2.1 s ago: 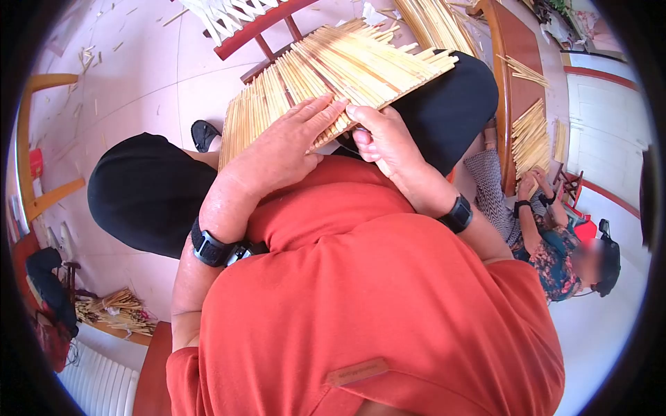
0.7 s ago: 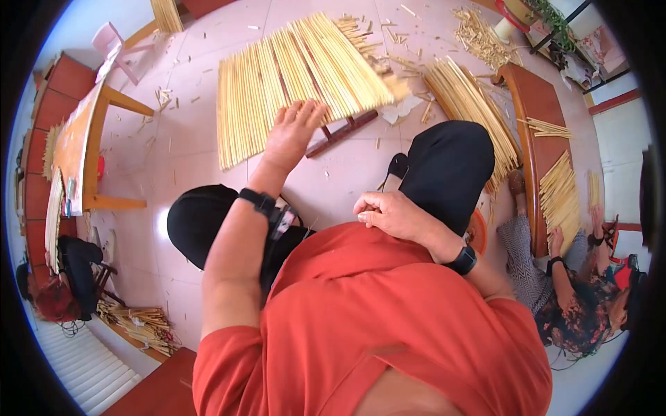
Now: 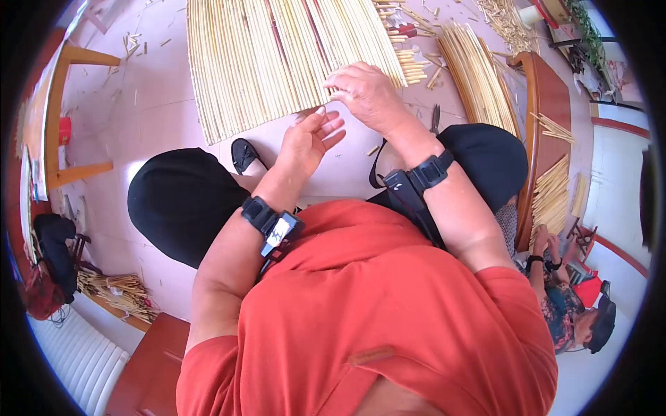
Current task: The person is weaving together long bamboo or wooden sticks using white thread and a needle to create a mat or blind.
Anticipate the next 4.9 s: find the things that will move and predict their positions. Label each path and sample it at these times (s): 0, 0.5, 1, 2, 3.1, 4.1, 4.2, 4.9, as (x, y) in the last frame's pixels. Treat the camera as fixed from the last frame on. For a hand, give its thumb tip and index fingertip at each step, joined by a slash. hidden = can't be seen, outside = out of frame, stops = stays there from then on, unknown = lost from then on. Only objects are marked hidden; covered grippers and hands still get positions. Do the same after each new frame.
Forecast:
woven bamboo stick mat: (289, 52) (291, 47) (290, 51) (307, 38) (307, 41) (311, 41) (309, 41) (304, 41)
white thread: hidden hidden hidden (325, 38) (320, 41) (314, 46) (306, 50) (330, 81)
left hand: (320, 111)/(325, 109) (320, 102)/(322, 94) (323, 103)/(323, 95) (323, 81)/(320, 83) (308, 82)/(305, 84) (269, 39)/(263, 26) (268, 66)/(278, 43) (289, 72)/(281, 67)
right hand: (338, 93)/(333, 86) (326, 98)/(326, 95) outside (374, 115)/(349, 86) (367, 114)/(347, 85) (368, 113)/(346, 89) (365, 112)/(348, 89) (353, 99)/(328, 92)

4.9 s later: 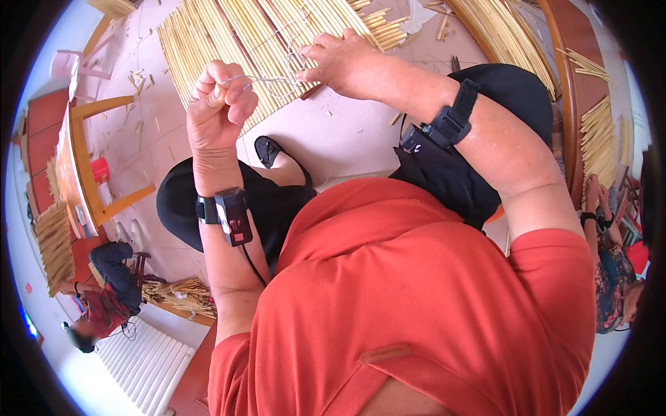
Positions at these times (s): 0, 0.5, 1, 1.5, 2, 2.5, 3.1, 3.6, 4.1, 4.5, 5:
woven bamboo stick mat: (260, 40) (261, 43) (257, 48) (244, 64) (243, 51) (244, 44) (263, 62) (257, 67) (269, 62) (267, 64) (263, 68)
white thread: (273, 79) (262, 64) (290, 77) (290, 90) (280, 94) (262, 97) (239, 103) (254, 97) (259, 95) (263, 94) (243, 92)
left hand: (225, 90)/(221, 87) (291, 94)/(291, 84) (297, 124)/(302, 125) (299, 109)/(306, 110) (264, 119)/(274, 121) (211, 116)/(193, 90) (302, 107)/(305, 104) (284, 103)/(295, 104) (304, 85)/(315, 82) (303, 88)/(314, 85) (289, 112)/(273, 100)
right hand: (333, 78)/(306, 78) (332, 78)/(310, 79) (299, 71)/(286, 28) (287, 78)/(278, 28) (293, 52)/(283, 16) (254, 39)/(258, 35) outside/(259, 1) (301, 58)/(308, 55) outside (288, 63)/(294, 60) (281, 55)/(287, 59)

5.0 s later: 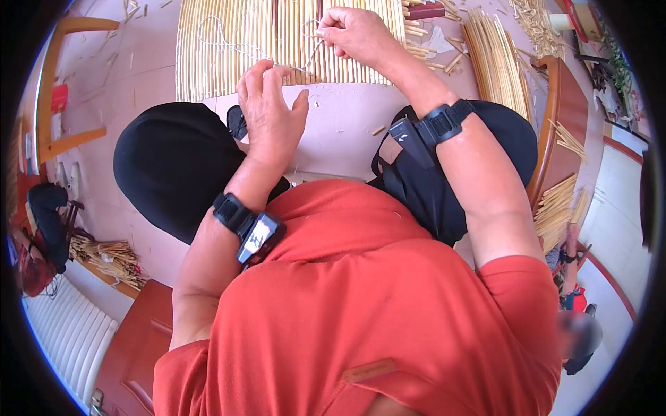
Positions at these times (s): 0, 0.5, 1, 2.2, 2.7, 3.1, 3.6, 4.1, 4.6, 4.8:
woven bamboo stick mat: (283, 36) (284, 35) (281, 37) (282, 42) (282, 41) (270, 43) (278, 45) stops
white thread: (260, 54) (258, 52) (257, 49) (255, 48) (255, 47) (247, 52) (260, 69) (262, 69) (261, 65) (261, 63)
left hand: (301, 95)/(292, 76) (315, 90)/(297, 70) (312, 87)/(295, 65) (311, 88)/(288, 58) (312, 87)/(288, 58) (308, 87)/(287, 58) (272, 84)/(283, 85) (277, 78)/(284, 77) (273, 72)/(284, 72) (269, 70)/(281, 71)
right hand: (321, 32)/(324, 38) (324, 25)/(328, 32) (321, 24)/(327, 31) (329, 68)/(333, 66) (331, 68)/(333, 67) (308, 70)/(314, 63) (330, 63)/(331, 61) (322, 64)/(324, 63) (323, 65)/(319, 62) (326, 68)/(323, 66)

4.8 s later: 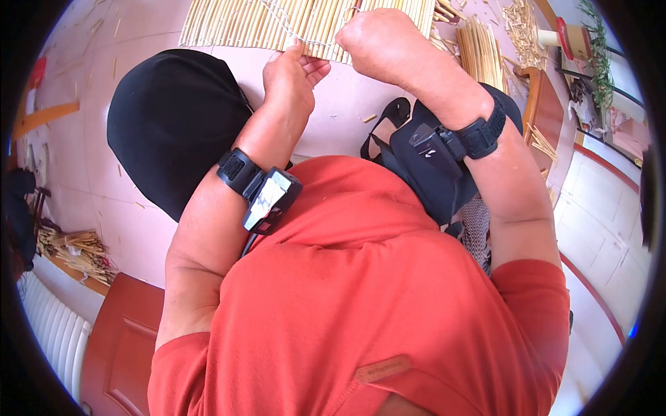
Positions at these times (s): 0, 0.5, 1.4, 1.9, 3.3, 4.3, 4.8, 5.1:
woven bamboo stick mat: (297, 19) (298, 21) hidden hidden (531, 34) (609, 249) (593, 205) (415, 56)
white thread: (291, 31) (290, 31) hidden hidden hidden hidden (462, 310) (370, 146)
metal sewing needle: hidden hidden hidden hidden (473, 65) (542, 152) (580, 253) (473, 136)
left hand: (295, 41)/(305, 44) (294, 42)/(311, 46) (422, 34)/(415, 17) (483, 96)/outside (291, 166)/(377, 109) unknown
right hand: (366, 49)/(360, 46) (357, 56)/(353, 54) (522, 74)/(545, 28) (606, 226)/(629, 188) (473, 116)/(458, 99) (553, 345)/(539, 323) (546, 298)/(491, 273) (363, 68)/(353, 88)

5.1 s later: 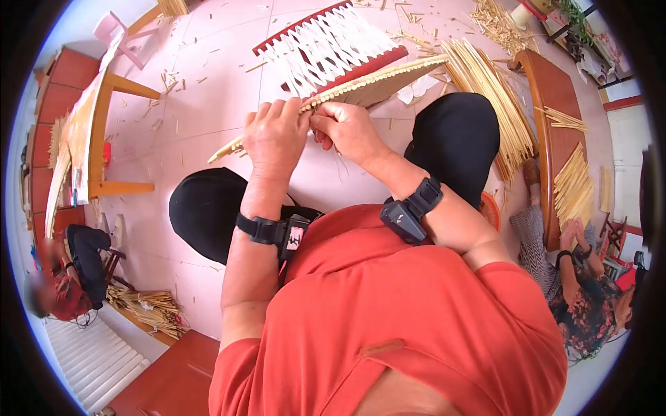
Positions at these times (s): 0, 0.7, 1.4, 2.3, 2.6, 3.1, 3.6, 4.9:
woven bamboo stick mat: (338, 96) (324, 81) (311, 66) (313, 101) (313, 110) (312, 109) (310, 109) (324, 99)
white thread: (339, 161) (328, 99) (332, 111) hidden hidden hidden hidden (344, 155)
metal sewing needle: (308, 113) (315, 119) (306, 65) (313, 80) (312, 80) (311, 80) (311, 81) (331, 123)
left hand: (304, 107)/(298, 106) (309, 86)/(295, 85) (288, 66)/(273, 59) unknown
right hand: (312, 117)/(316, 130) (317, 126)/(320, 142) (323, 81)/(319, 80) (326, 89)/(322, 86) (325, 89)/(319, 82) (325, 91)/(319, 82) (323, 90)/(318, 80) (339, 134)/(330, 134)

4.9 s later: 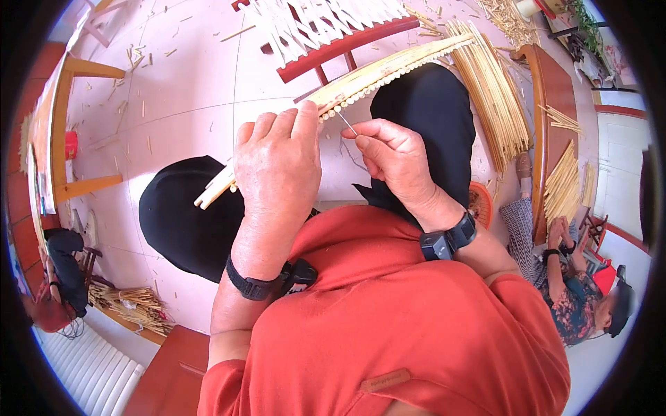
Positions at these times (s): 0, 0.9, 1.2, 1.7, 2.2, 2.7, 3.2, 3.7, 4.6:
woven bamboo stick mat: (343, 92) (352, 87) (335, 111) hidden (331, 45) (323, 55) (322, 50) (357, 58) (331, 41)
white thread: (349, 154) hidden hidden (271, 308) (327, 128) (327, 128) (322, 125) (322, 117) (322, 105)
metal sewing needle: (347, 123) (332, 114) (321, 152) hidden hidden hidden hidden hidden hidden
left hand: (312, 127)/(307, 109) (314, 123)/(310, 102) (265, 157)/(269, 132) unknown
right hand: (358, 139)/(344, 138) (341, 110)/(336, 122) (337, 152)/(324, 148) unknown

